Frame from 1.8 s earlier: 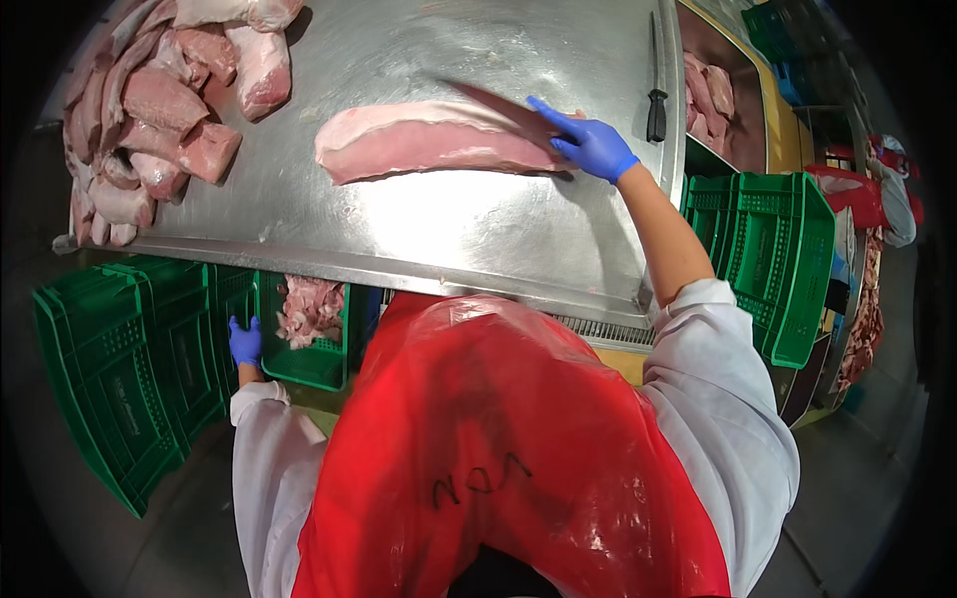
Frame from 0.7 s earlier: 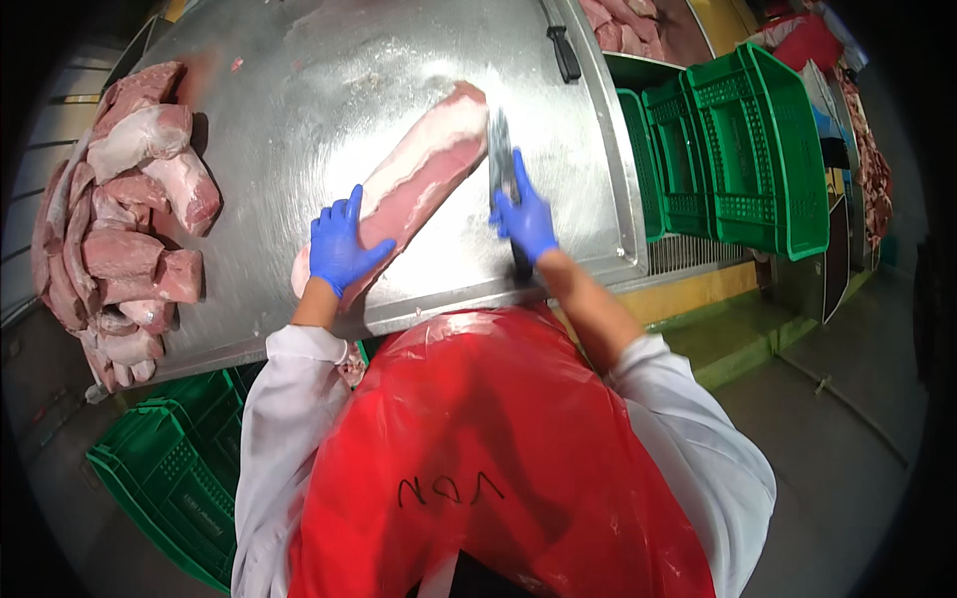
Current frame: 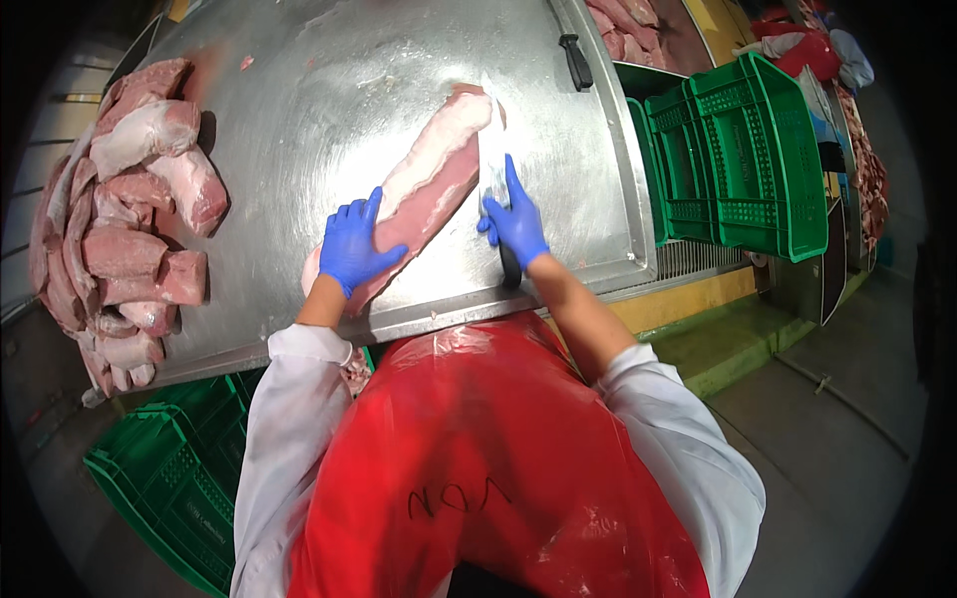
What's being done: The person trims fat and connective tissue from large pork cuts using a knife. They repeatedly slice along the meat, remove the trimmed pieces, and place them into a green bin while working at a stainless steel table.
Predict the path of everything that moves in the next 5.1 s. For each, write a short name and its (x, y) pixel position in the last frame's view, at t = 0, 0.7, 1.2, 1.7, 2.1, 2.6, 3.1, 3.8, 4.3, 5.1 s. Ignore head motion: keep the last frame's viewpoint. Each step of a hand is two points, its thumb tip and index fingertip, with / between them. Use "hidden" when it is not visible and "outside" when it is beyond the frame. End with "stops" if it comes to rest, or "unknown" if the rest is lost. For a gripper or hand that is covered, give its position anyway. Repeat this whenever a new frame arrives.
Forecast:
large black-handled knife: (495, 179) (574, 138) (481, 175) (477, 169) (466, 184) (446, 186) (445, 239) (406, 237) (414, 281) (381, 298)
long pork loin: (414, 194) (441, 168) (420, 185) (416, 181) (408, 182) (395, 186) (397, 191) (366, 206) stops
long wide strip of pork fat: hidden hidden hidden (417, 120) (407, 124) (392, 125) (372, 121) (312, 139) (256, 202) (206, 308)
left hand: (400, 248)/(376, 186) (465, 103)/(438, 105) (430, 107)/(412, 128) (427, 95)/(414, 120) (408, 98)/(406, 108) (386, 95)/(385, 106) (352, 83)/(358, 92) (274, 99)/(286, 95) (196, 148)/(204, 154) (80, 279)/(82, 269)
right hand: (486, 203)/(508, 160) (562, 165)/(587, 127) (487, 196)/(484, 141) (486, 175)/(472, 131) (467, 190)/(456, 148) (437, 191)/(429, 149) (450, 248)/(434, 200) (406, 244)/(391, 196) (420, 293)/(402, 243) (390, 308)/(369, 270)

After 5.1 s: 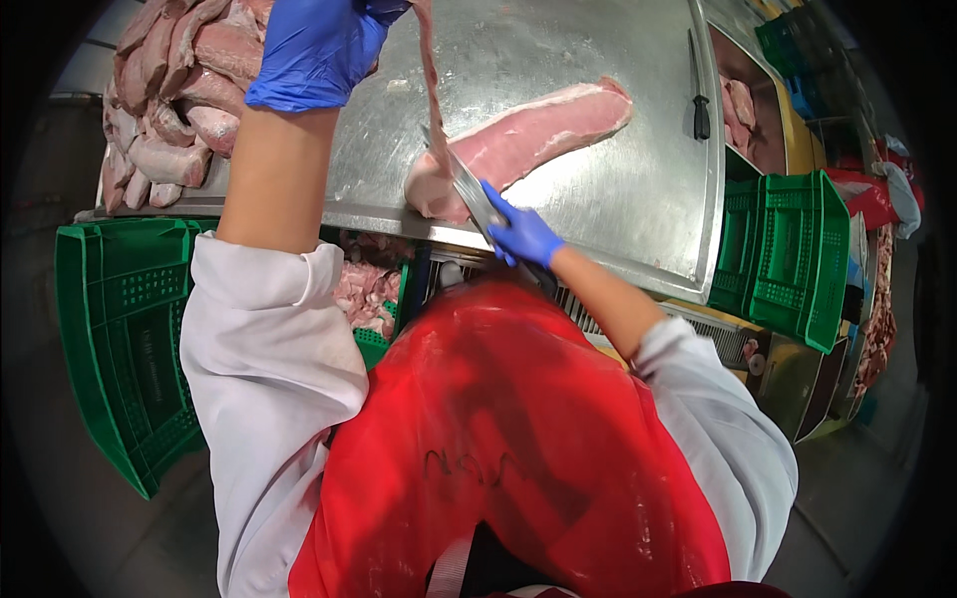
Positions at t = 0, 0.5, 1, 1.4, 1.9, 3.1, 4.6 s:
large black-handled knife: (484, 214) (426, 173) (439, 213) (459, 182) (490, 229) (439, 204) (688, 223)
long pork loin: (511, 144) (511, 144) (511, 144) (501, 118) (501, 136) (488, 134) (488, 134)
long wide strip of pork fat: (431, 67) (372, 66) (376, 27) outside (567, 64) (307, 209) outside
right hand: (491, 225)/(484, 186) (433, 187)/(428, 149) (449, 229)/(433, 179) (479, 207)/(448, 162) (504, 243)/(474, 207) (455, 217)/(440, 175) (674, 245)/(686, 228)

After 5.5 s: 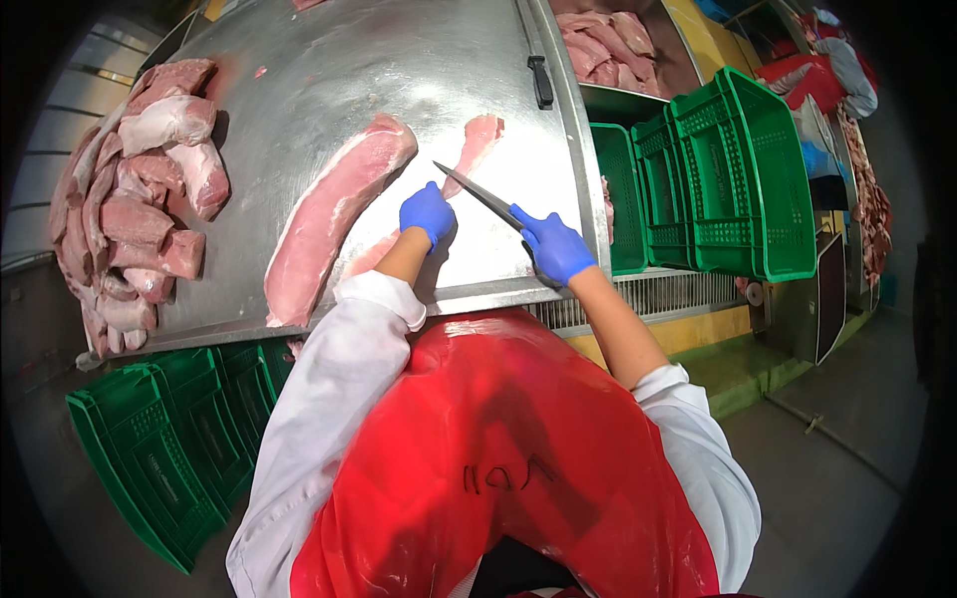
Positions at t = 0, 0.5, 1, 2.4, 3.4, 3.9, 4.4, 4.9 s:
large black-handled knife: (505, 214) (471, 178) (558, 187) (663, 255) (452, 198) (307, 232) (279, 250) (328, 302)
long pork loin: (329, 209) (329, 209) (329, 209) (329, 209) (329, 209) (325, 214) (317, 182) (316, 188)
long wide strip of pork fat: (437, 199) (448, 239) (366, 217) (549, 151) (303, 355) hidden hidden hidden
small scrap of fat: hidden hidden hidden hidden hidden (287, 296) (278, 260) (285, 262)
left hand: (445, 202)/(433, 194) (467, 229)/(463, 221) (361, 217)/(357, 216) (691, 64)/(703, 55) (298, 358)/(290, 346) (291, 306)/(285, 296) (279, 270)/(278, 263) (281, 268)/(280, 265)
right hand: (529, 234)/(519, 210) (493, 199)/(482, 173) (560, 207)/(554, 179) (664, 279)/(660, 261) (463, 219)/(457, 202) (315, 241)/(306, 217) (292, 257)/(266, 228) (353, 308)/(317, 277)

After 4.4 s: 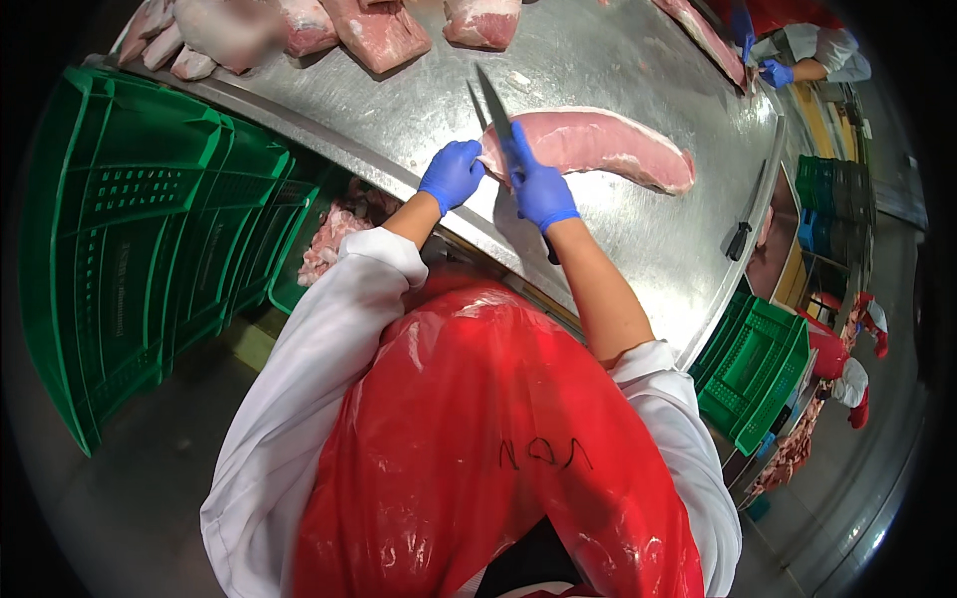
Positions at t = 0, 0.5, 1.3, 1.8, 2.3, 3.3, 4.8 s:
large black-handled knife: (513, 154) (518, 243) (627, 269) (671, 307) (697, 217) (680, 263) (664, 238)
long pork loin: (589, 142) (589, 147) (596, 149) (624, 198) (627, 245) (622, 244) (605, 227)
left hand: (477, 162)/(478, 154) (480, 162)/(477, 157) (369, 221)/(366, 198) (587, 219)/(606, 182) (591, 266)/(594, 221) (626, 178)/(612, 162) (650, 182)/(641, 178)
right hand: (520, 173)/(523, 124) (539, 270)/(532, 216) (616, 290)/(651, 260) (660, 318)/(688, 294) (698, 237)/(701, 207) (675, 281)/(687, 253) (666, 245)/(678, 218)

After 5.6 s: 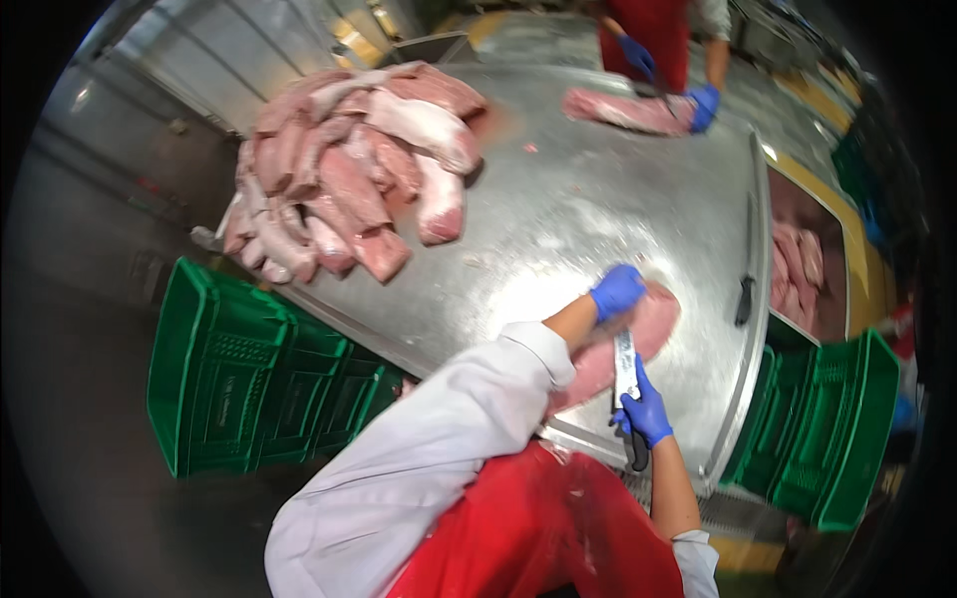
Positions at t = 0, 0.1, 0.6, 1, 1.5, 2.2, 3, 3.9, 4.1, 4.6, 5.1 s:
large black-handled knife: (627, 386) (631, 340) (607, 382) (598, 405) (578, 386) (530, 418) (636, 436) (689, 392) (686, 330) (682, 315) (669, 321)
tapered strip of fatty pork: hidden hidden (611, 303) (601, 302) (574, 300) (453, 273) (795, 336) hidden hidden hidden hidden
left hand: (638, 286)/(634, 287) (649, 285)/(646, 289) (629, 264)/(627, 270) (618, 255)/(617, 264) (579, 253)/(585, 250) (394, 207)/(412, 195) (895, 260)/(899, 230) (660, 293)/(651, 284) (657, 290)/(651, 285) (609, 222)/(608, 216) (594, 225)/(597, 223)
right hand: (627, 375)/(638, 336) (625, 357)/(636, 318) (606, 387)/(618, 348) (600, 413)/(606, 370) (578, 393)/(584, 354) (534, 434)/(539, 392) (630, 459)/(655, 419) (683, 407)/(710, 379) (679, 336)/(707, 313) (678, 315)/(703, 300) (663, 324)/(685, 305)

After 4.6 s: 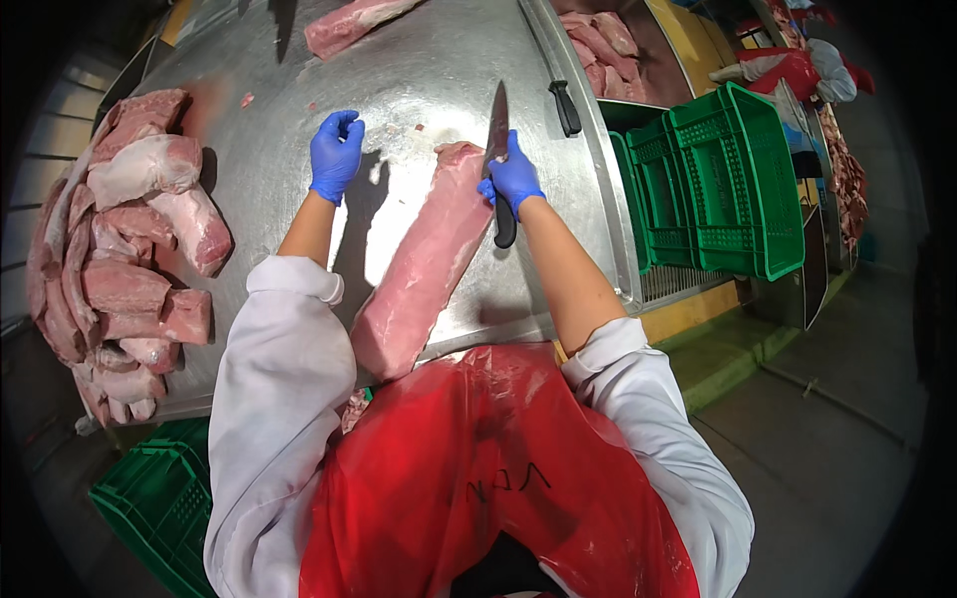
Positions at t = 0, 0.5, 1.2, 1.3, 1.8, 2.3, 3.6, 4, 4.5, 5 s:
large black-handled knife: (498, 161) (487, 177) (525, 219) (491, 192) (453, 169) (474, 164) (468, 256) (453, 267) (454, 266) (476, 213)
long pork loin: (429, 262) (429, 262) (427, 251) (422, 251) (426, 258) (439, 256) (425, 281) stops
thin strip of connective tissue: hidden hidden hidden hidden hidden hidden (496, 216) (482, 240) (475, 538) (302, 430)
left hand: (359, 122)/(356, 115) (346, 136)/(348, 131) (422, 146)/(421, 150) (414, 142)/(413, 148) (437, 135)/(436, 142) (473, 130)/(475, 132) (584, 205)/(578, 190) (587, 220)/(582, 203) (425, 462)/(414, 474) (305, 434)/(304, 429)
right hand: (494, 166)/(514, 134) (482, 185)/(496, 150) (521, 237)/(541, 194) (487, 209)/(507, 165) (450, 181)/(461, 141) (469, 183)/(482, 141) (467, 272)/(465, 226) (457, 285)/(447, 238) (456, 288)/(452, 226) (469, 229)/(475, 180)

